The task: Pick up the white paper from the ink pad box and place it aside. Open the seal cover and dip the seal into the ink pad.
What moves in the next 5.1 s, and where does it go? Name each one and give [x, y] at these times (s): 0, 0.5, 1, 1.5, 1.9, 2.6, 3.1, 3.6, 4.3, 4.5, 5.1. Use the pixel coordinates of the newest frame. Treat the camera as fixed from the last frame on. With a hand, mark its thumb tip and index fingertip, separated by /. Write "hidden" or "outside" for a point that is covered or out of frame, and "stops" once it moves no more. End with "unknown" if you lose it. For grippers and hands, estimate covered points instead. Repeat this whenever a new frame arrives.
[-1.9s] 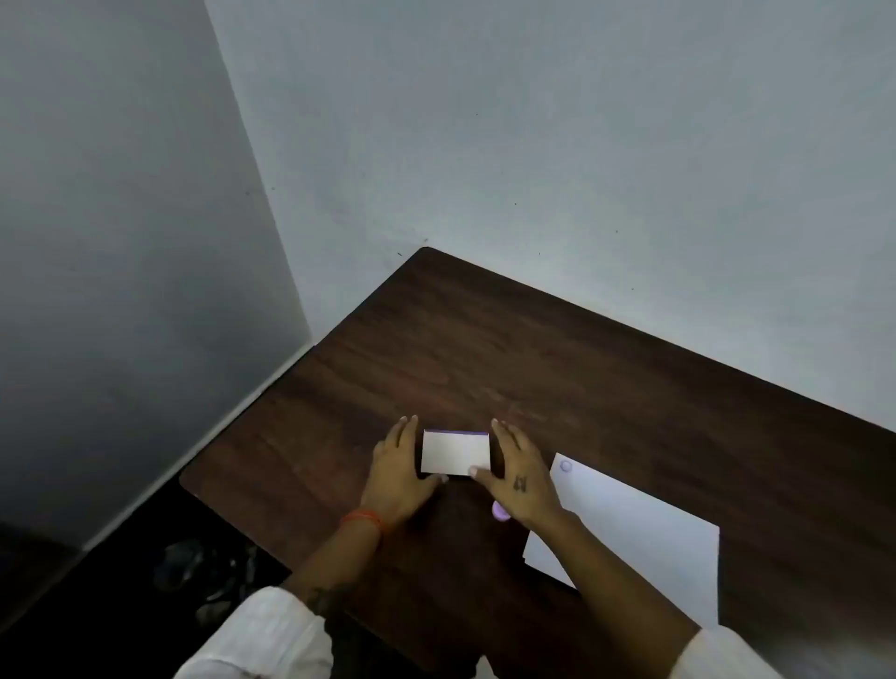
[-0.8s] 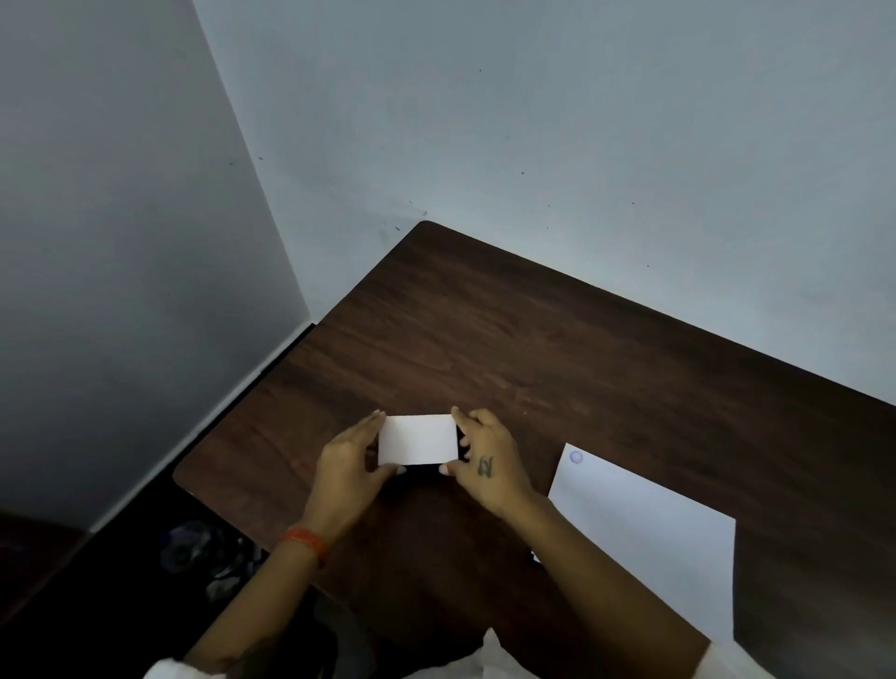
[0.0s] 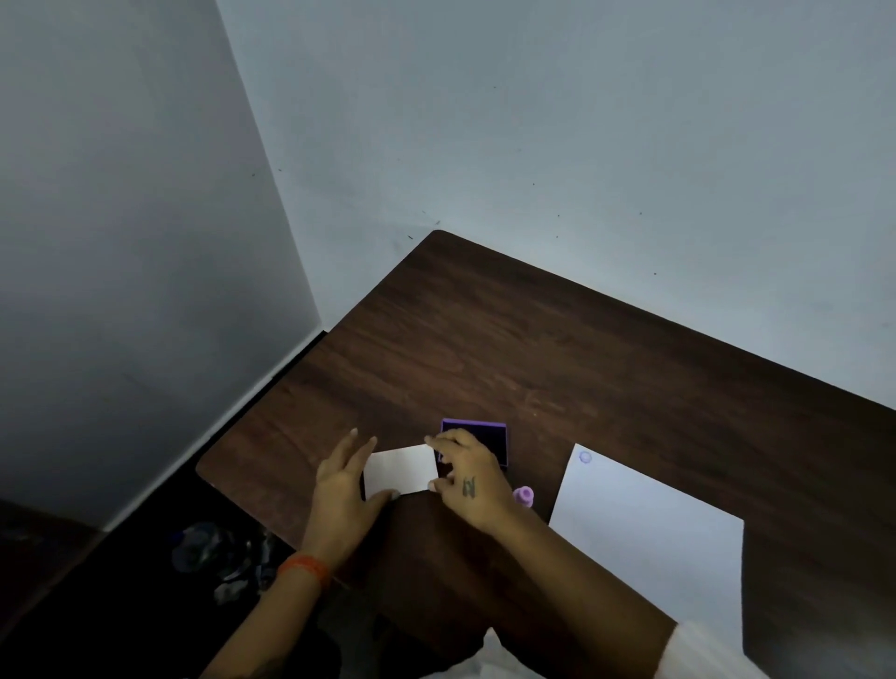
small white paper card: [400, 470] [383, 474] stops
small purple seal stamp: [524, 496] [524, 496] [526, 494] [535, 488] [550, 464] [524, 441] [457, 443] [455, 444] [454, 432] [452, 433] [464, 443]
left hand: [394, 491]/[371, 433] [516, 511]/[511, 447] [518, 505]/[523, 480] [527, 502]/[525, 481] [521, 516]/[523, 493] [466, 461]/[455, 414] [464, 459]/[445, 408] stops
right hand: [431, 482]/[427, 430] [515, 484]/[528, 452] [518, 483]/[514, 494] [527, 487]/[526, 480] [552, 472]/[539, 462] [526, 449]/[518, 432] [462, 453]/[454, 446] [463, 465]/[454, 442] [461, 441]/[458, 433] [462, 445]/[457, 431] [469, 446]/[460, 434]

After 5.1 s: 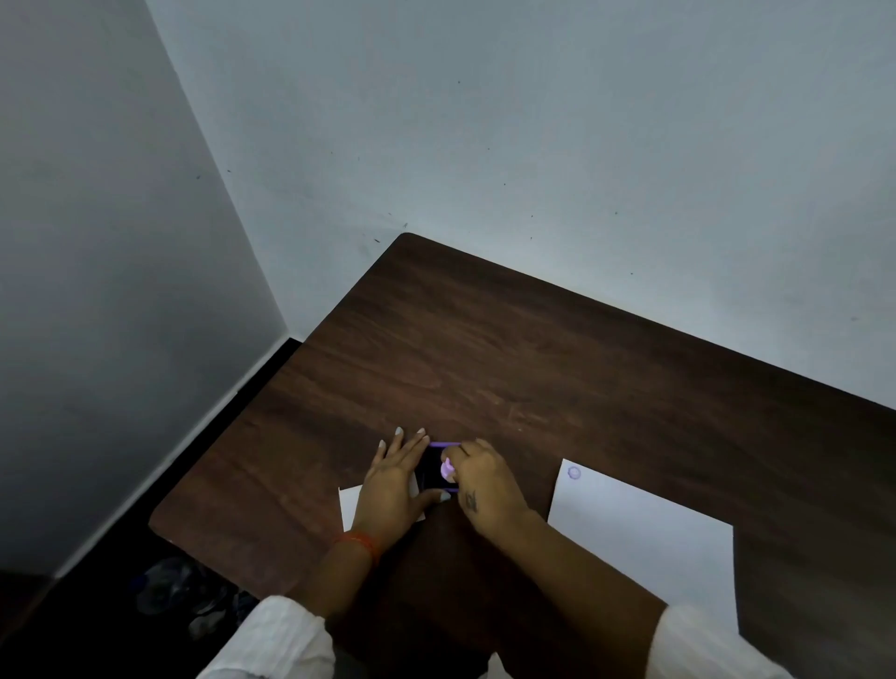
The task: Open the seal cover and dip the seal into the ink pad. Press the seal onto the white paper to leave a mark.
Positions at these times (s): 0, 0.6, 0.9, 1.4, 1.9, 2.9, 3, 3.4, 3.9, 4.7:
small purple seal stamp: [448, 469] [454, 462] [551, 455] [639, 471] [607, 473] [586, 477] [585, 476] [584, 478] [583, 478] [630, 516]
left hand: [453, 487]/[426, 429] [452, 487]/[428, 429] [452, 486]/[424, 420] [574, 500]/[580, 438] [569, 505]/[570, 446] [571, 507]/[568, 448] [572, 506]/[569, 448] [572, 506]/[569, 449] [565, 506]/[567, 449] [543, 507]/[539, 445]
right hand: [454, 471]/[443, 458] [455, 463]/[449, 467] [551, 462]/[546, 448] [643, 476]/[626, 469] [602, 468]/[601, 470] [573, 511]/[590, 492] [570, 523]/[587, 495] [577, 510]/[586, 492] [583, 498]/[591, 482] [632, 517]/[618, 513]

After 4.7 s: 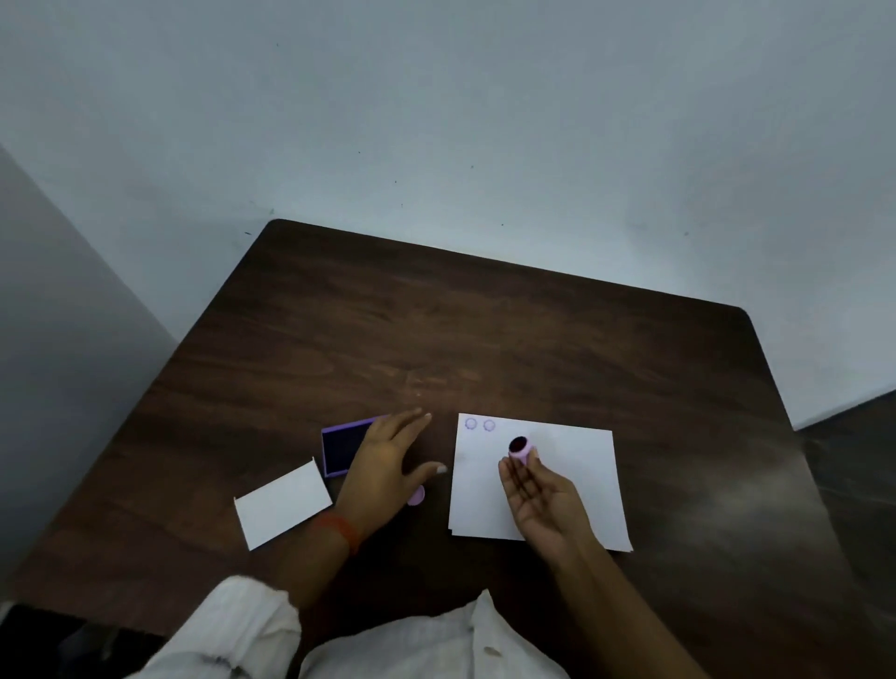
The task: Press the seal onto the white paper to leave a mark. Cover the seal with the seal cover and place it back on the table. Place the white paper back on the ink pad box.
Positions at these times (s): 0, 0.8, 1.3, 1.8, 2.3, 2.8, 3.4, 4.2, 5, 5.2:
small purple seal stamp: [519, 449] [497, 473] [438, 483] [428, 486] [425, 486] [420, 488] [416, 492] [421, 482] [409, 488] [409, 488]
left hand: [442, 462]/[430, 406] [423, 501]/[416, 473] [417, 490]/[417, 457] [417, 494]/[420, 458] [418, 503]/[416, 470] [416, 501]/[414, 481] [417, 506]/[413, 482] [403, 506]/[384, 454] [282, 490]/[227, 457] [276, 523]/[219, 493]
right hand: [521, 450]/[509, 449] [501, 473]/[490, 470] [432, 478]/[434, 466] [423, 485]/[420, 475] [417, 486]/[418, 472] [419, 478]/[421, 461] [419, 478]/[418, 472] [414, 469]/[415, 477] [299, 503]/[301, 428] [301, 523]/[286, 443]

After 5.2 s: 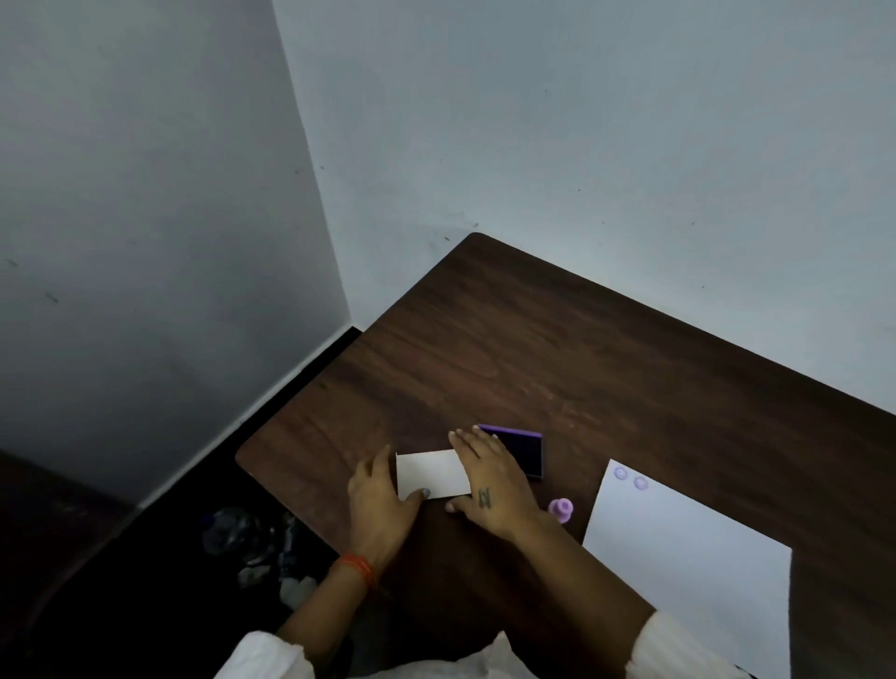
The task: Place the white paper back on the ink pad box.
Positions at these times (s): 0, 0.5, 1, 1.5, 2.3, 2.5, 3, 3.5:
small white paper card: [433, 475] [431, 472] [498, 445] [510, 459] stops
left hand: [426, 488]/[389, 444] [427, 484]/[395, 452] [465, 453]/[455, 415] [481, 465]/[471, 431] stops
right hand: [445, 497]/[451, 424] [449, 484]/[446, 428] [507, 465]/[520, 411] [519, 481]/[531, 430] [515, 481]/[528, 429] [522, 473]/[541, 431] [534, 463]/[549, 432] [532, 466]/[549, 437]

